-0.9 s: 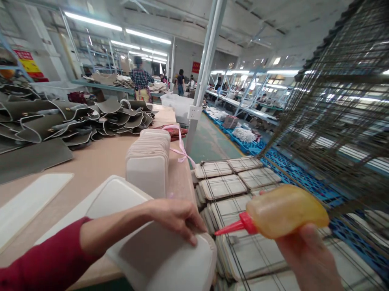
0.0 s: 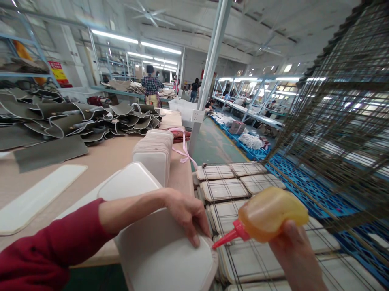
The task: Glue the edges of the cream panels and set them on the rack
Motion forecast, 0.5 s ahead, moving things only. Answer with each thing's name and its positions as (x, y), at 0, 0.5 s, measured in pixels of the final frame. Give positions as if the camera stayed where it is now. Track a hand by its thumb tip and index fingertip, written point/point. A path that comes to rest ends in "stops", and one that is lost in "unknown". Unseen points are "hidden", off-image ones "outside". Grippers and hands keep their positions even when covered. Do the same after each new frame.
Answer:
cream panel with rounded corners: (157, 238) (152, 227)
left hand: (199, 254)/(211, 252) (192, 235)/(203, 233)
right hand: (282, 218)/(272, 202) (276, 221)/(270, 216)

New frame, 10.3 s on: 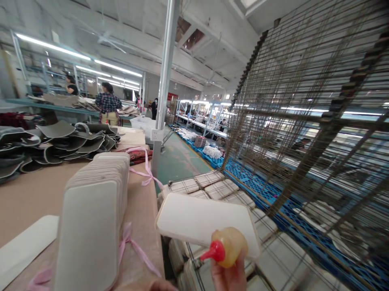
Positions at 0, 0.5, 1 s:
cream panel with rounded corners: (207, 222) (192, 230) (168, 240)

